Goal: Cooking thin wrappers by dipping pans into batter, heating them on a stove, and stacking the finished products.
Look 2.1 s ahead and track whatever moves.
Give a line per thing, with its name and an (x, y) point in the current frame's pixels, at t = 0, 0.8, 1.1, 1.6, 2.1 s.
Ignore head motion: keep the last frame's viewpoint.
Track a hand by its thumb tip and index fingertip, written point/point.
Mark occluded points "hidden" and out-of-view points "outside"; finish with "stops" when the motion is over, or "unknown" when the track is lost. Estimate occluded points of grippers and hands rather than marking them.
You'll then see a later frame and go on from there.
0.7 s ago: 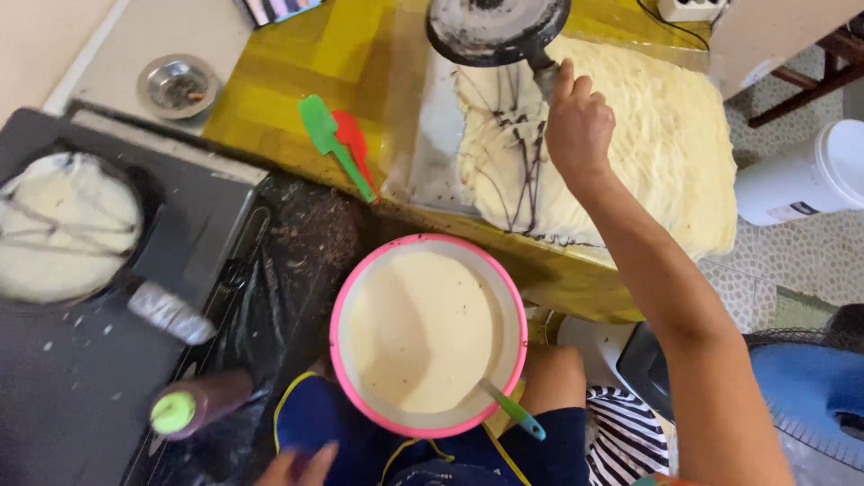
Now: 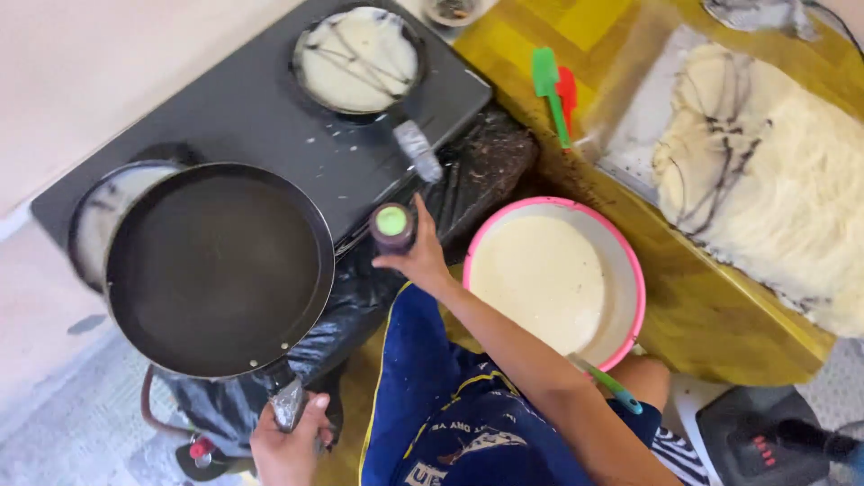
black frying pan with foil-wrapped handle: (220, 273) (553, 287) (556, 279) (201, 252) (513, 265)
chocolate sauce squeeze bottle with green cap: (393, 229) (629, 368) (658, 368) (391, 227) (388, 224)
left hand: (322, 396)/(315, 402) (516, 375)/(502, 385) (515, 371)/(502, 379) (319, 385)/(313, 410) (473, 355)/(450, 361)
right hand: (373, 265)/(419, 196) (595, 384)/(613, 342) (621, 369)/(638, 335) (374, 255)/(398, 208) (607, 374)/(602, 378)

